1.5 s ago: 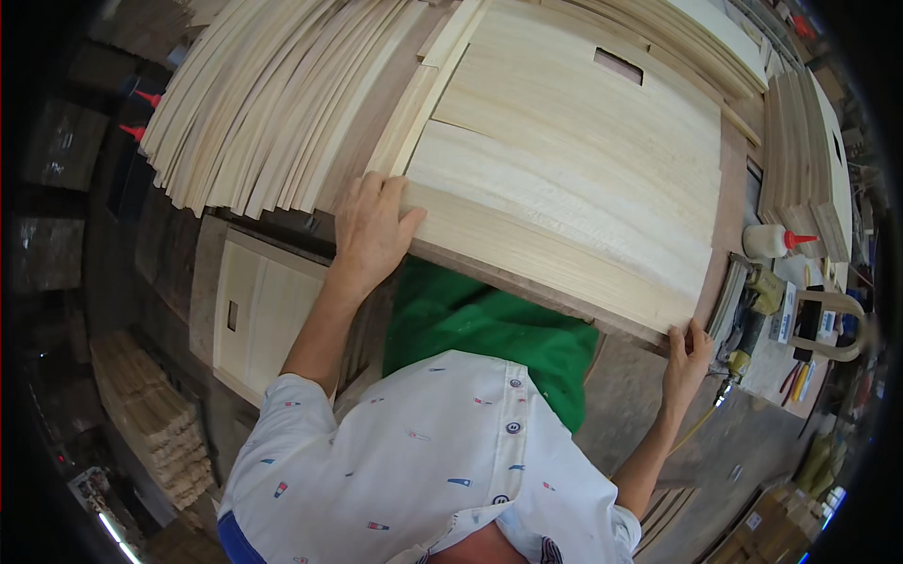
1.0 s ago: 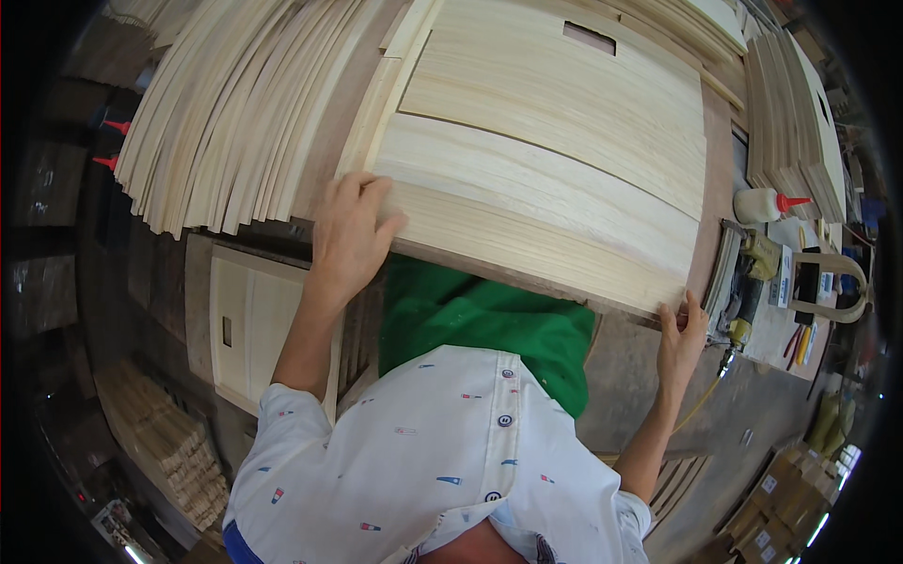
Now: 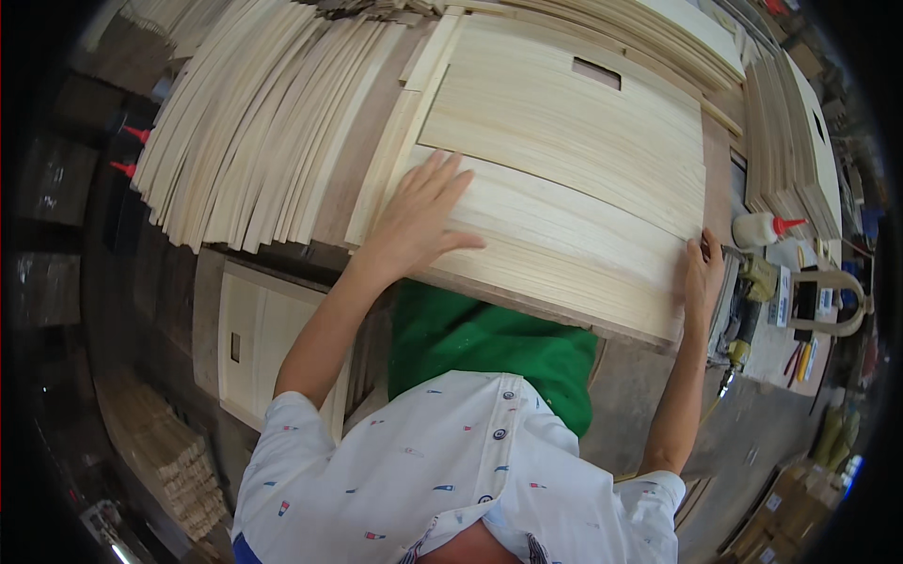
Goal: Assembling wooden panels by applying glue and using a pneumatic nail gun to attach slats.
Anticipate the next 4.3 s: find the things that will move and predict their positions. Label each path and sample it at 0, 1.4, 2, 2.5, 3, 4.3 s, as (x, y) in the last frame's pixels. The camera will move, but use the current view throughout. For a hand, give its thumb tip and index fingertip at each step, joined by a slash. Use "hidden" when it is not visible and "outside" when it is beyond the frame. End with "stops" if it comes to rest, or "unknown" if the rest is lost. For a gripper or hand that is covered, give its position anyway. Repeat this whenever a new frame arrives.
white glue bottle with red nozzle: (756, 230) (751, 223) (719, 203) (453, 227) (507, 170) (431, 181)
left hand: (471, 239)/(460, 170) (473, 338)/(480, 321) (569, 302)/(574, 239) (494, 246)/(441, 184) (517, 221)/(485, 172) (523, 288)/(511, 232)
right hand: (692, 240)/(703, 228) (753, 228)/(766, 220) (719, 212)/(734, 170) (504, 270)/(516, 190) (578, 171)/(541, 142) (456, 191)/(459, 147)

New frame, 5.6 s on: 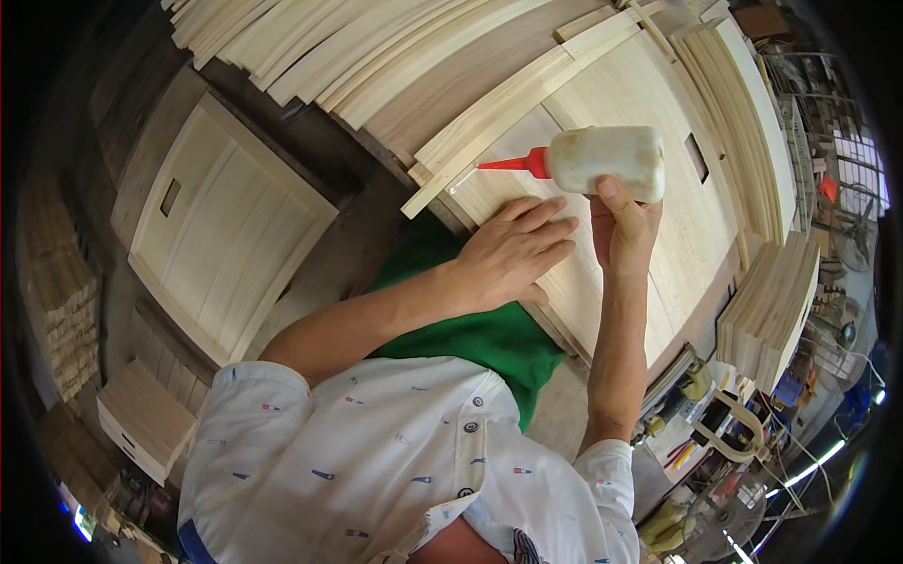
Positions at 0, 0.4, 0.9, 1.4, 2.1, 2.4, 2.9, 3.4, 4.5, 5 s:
white glue bottle with red nozzle: (601, 162) (632, 133) (659, 105) (683, 86) (703, 66) (709, 59) (709, 61) (739, 120) (766, 266) (759, 283)
left hand: (540, 297)/(569, 244) (536, 301)/(568, 244) (536, 303)/(568, 246) (534, 308)/(567, 252) (533, 311)/(559, 255) (529, 311)/(557, 256) (526, 310)/(551, 253) (522, 307)/(546, 250) (504, 297)/(532, 235) (508, 292)/(535, 229)
right hand: (603, 179)/(613, 138) (633, 145)/(641, 113) (663, 108)/(664, 88) (688, 83)/(690, 69) (706, 62)/(711, 56) (709, 51)/(716, 50) (705, 50)/(714, 53) (739, 109)/(747, 114) (769, 259)/(772, 261) (764, 275)/(764, 275)

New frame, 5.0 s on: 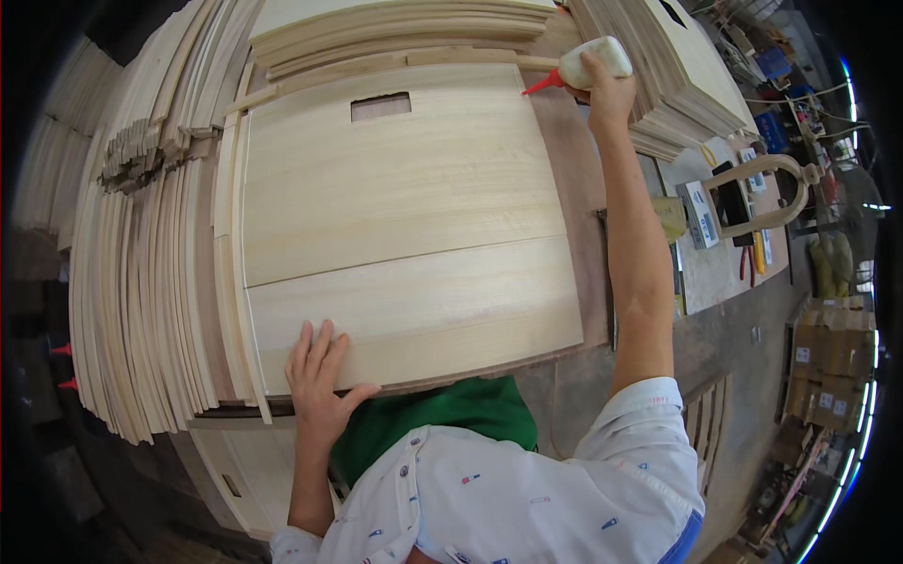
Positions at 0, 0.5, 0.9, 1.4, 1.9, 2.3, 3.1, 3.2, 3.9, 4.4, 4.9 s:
white glue bottle with red nozzle: (593, 63) (613, 101) (626, 135) (644, 191) (659, 257) (666, 305) (319, 360) (304, 366) (426, 344) (373, 368) (471, 356)
right hand: (583, 52)/(588, 50) (607, 90)/(608, 85) (622, 127)/(623, 119) (641, 187)/(641, 173) (660, 258)/(661, 239) (673, 309)/(674, 287) (313, 366)/(329, 303) (298, 371)/(316, 308) (418, 355)/(441, 304) (364, 381)/(390, 315) (457, 379)/(489, 316)

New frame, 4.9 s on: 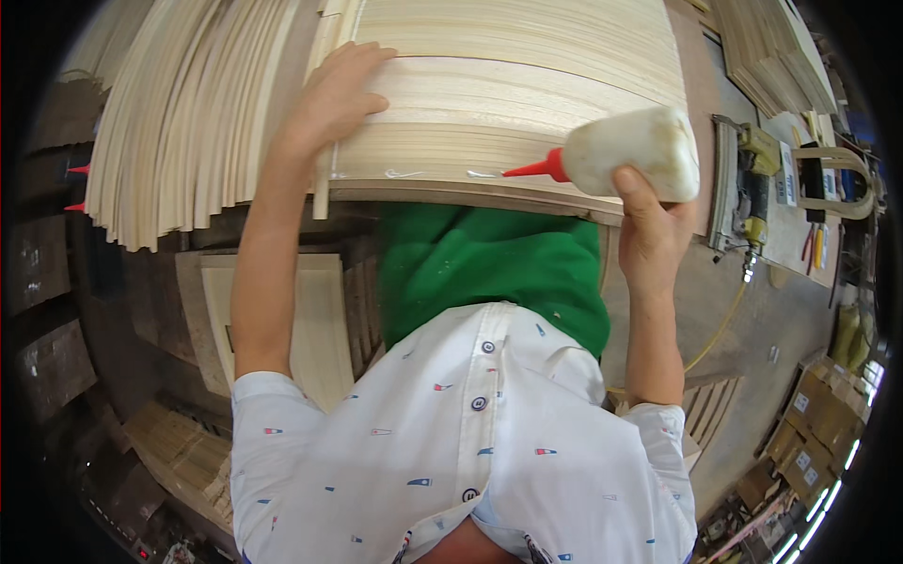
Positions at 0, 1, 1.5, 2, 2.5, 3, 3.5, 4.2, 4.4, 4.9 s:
white glue bottle with red nozzle: (625, 155) (752, 242) (802, 177) (743, 117) (748, 95) stops
narrow wooden slat: hidden hidden hidden hidden hidden hidden hidden (376, 14) (365, 22) (359, 32)
left hand: (375, 100)/(388, 51) (359, 104)/(376, 53) (370, 103)/(378, 63) (282, 163)/(277, 142) (315, 15)/(316, 11) outside outside (390, 192)/(371, 140) (383, 193)/(361, 143) (365, 171)/(341, 127)
right hand: (613, 169)/(644, 127) (744, 247)/(769, 230) (818, 174)/(804, 156) (748, 109)/(744, 103) (715, 104)/(713, 88) (711, 212)/(713, 197) (695, 185)/(694, 173) (393, 15)/(397, 15) (381, 19)/(388, 16) (373, 21)/(391, 7)

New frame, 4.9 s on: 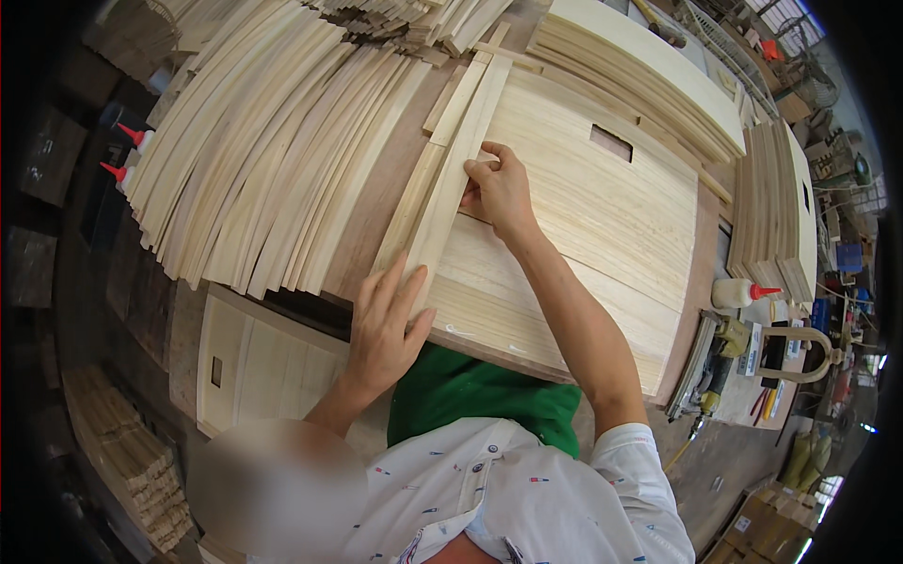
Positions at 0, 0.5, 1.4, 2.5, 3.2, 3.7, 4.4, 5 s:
olive pneumatic nail gun: (714, 360) (714, 360) (714, 360) (738, 330) (551, 63) (547, 69) (585, 179) (565, 326)
narrow wooden slat: (454, 175) (450, 178) (449, 186) (434, 197) (451, 195) (447, 202) (423, 212) (415, 213)
left hand: (425, 311)/(419, 270) (417, 324)/(412, 279) (413, 304)/(410, 256) (487, 113)/(485, 89) (480, 119)/(481, 98) (480, 119)/(481, 98) (473, 125)/(460, 97) (386, 305)/(406, 280)
right hand: (466, 163)/(481, 148) (463, 161)/(476, 147) (722, 341)/(724, 329) (751, 320)/(749, 328) (543, 46)/(552, 60) (541, 46)/(545, 56) (606, 167)/(614, 170) (571, 340)/(583, 335)

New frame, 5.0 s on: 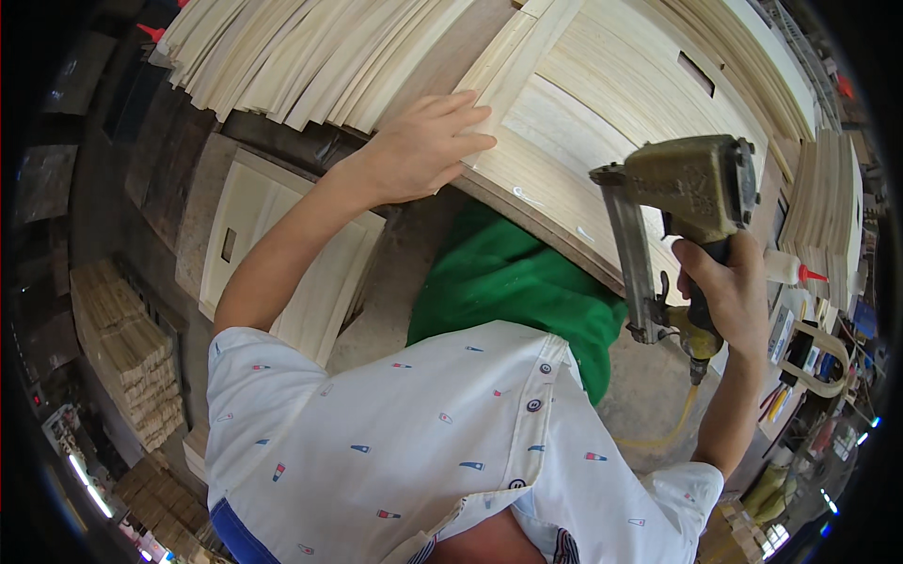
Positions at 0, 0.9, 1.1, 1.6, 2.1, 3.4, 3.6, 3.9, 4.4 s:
olive pneumatic nail gun: (680, 226) (627, 193) (614, 186) (594, 172) (705, 230) (742, 140) (731, 72) (696, 4) outside
narrow wooden slat: (515, 69) (565, 70) (559, 67) (563, 55) (553, 61) (536, 87) stops
left hand: (455, 165)/(488, 139) (494, 164)/(536, 130) (491, 165)/(527, 122) (491, 172)/(525, 134) (476, 135)/(508, 101) (585, 42)/(588, 37) (583, 44)/(587, 39) (582, 45)/(589, 40) (584, 37)/(589, 22)
right hand: (678, 245)/(684, 247) (629, 224)/(639, 210) (616, 216)/(629, 200) (600, 209)/(624, 185) (700, 252)/(707, 241) (741, 148)/(742, 157) (734, 67)/(733, 82) outside outside

